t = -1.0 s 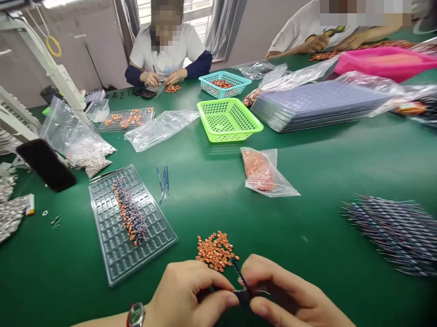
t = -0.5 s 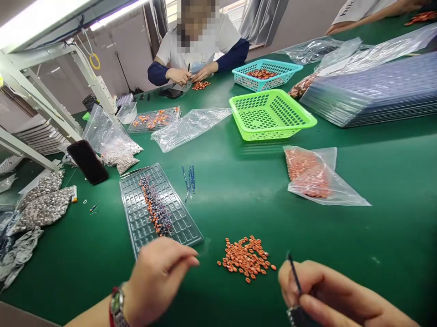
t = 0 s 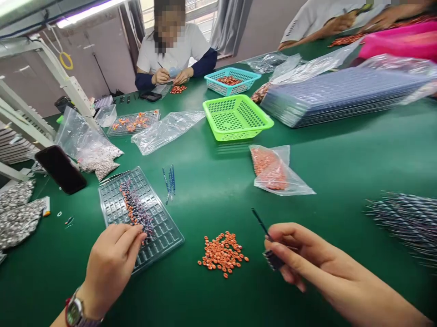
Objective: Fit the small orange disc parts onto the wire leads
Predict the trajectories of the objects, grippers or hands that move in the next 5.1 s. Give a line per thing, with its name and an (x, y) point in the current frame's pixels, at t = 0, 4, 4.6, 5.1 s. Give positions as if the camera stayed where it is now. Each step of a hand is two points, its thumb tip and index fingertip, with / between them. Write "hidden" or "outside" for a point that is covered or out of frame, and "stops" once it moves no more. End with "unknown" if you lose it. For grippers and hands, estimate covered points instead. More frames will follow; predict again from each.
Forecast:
dark blue strip of small circuit boards with wire leads: (268, 242) (238, 229) (218, 265) (215, 266)
left hand: (144, 236)/(147, 229) (204, 283)/(212, 287) (213, 286)/(218, 289) (215, 280)/(215, 289)
right hand: (272, 244)/(264, 243) (236, 228)/(251, 243) (216, 261)/(230, 282) (215, 269)/(215, 277)

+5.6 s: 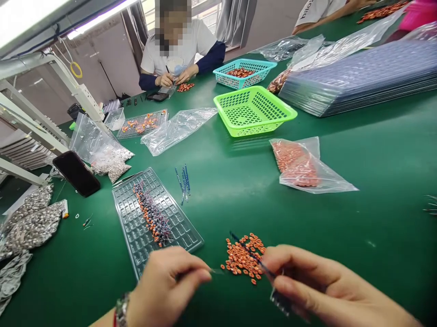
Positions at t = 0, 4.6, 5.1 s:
dark blue strip of small circuit boards with wire leads: (267, 273) (263, 229) (259, 230)
right hand: (271, 277)/(259, 274) (265, 230)/(276, 245) (264, 232)/(278, 248)

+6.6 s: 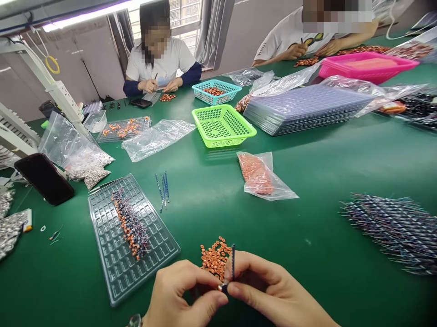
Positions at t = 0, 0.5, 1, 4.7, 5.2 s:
dark blue strip of small circuit boards with wire leads: (232, 274) (247, 307) hidden (238, 258) (234, 253)
small wired board with orange disc: (223, 288) (234, 321) (172, 269) hidden hidden
left hand: (224, 294)/(226, 290) outside/(232, 320) (171, 273)/(171, 271) unknown
right hand: (227, 284)/(231, 289) (242, 324)/(244, 326) unknown

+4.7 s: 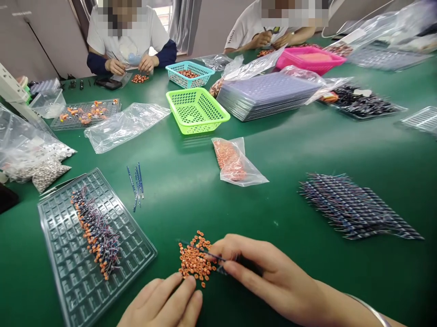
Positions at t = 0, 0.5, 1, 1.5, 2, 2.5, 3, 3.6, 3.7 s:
dark blue strip of small circuit boards with wire leads: (216, 259) (212, 254) (221, 246) (220, 248) (223, 246) (220, 237) (217, 233) (222, 230) (226, 227)
pile of small orange discs: (197, 259) (197, 253) (200, 250) (201, 250) (204, 250) (201, 252) (208, 254) stops
right hand: (223, 259)/(220, 269) (226, 257)/(212, 259) (234, 251)/(227, 260) (237, 254)/(224, 262) (237, 250)/(231, 261) (231, 242)/(218, 244) (227, 237)/(217, 241) (232, 233)/(228, 244) (232, 231)/(229, 242)

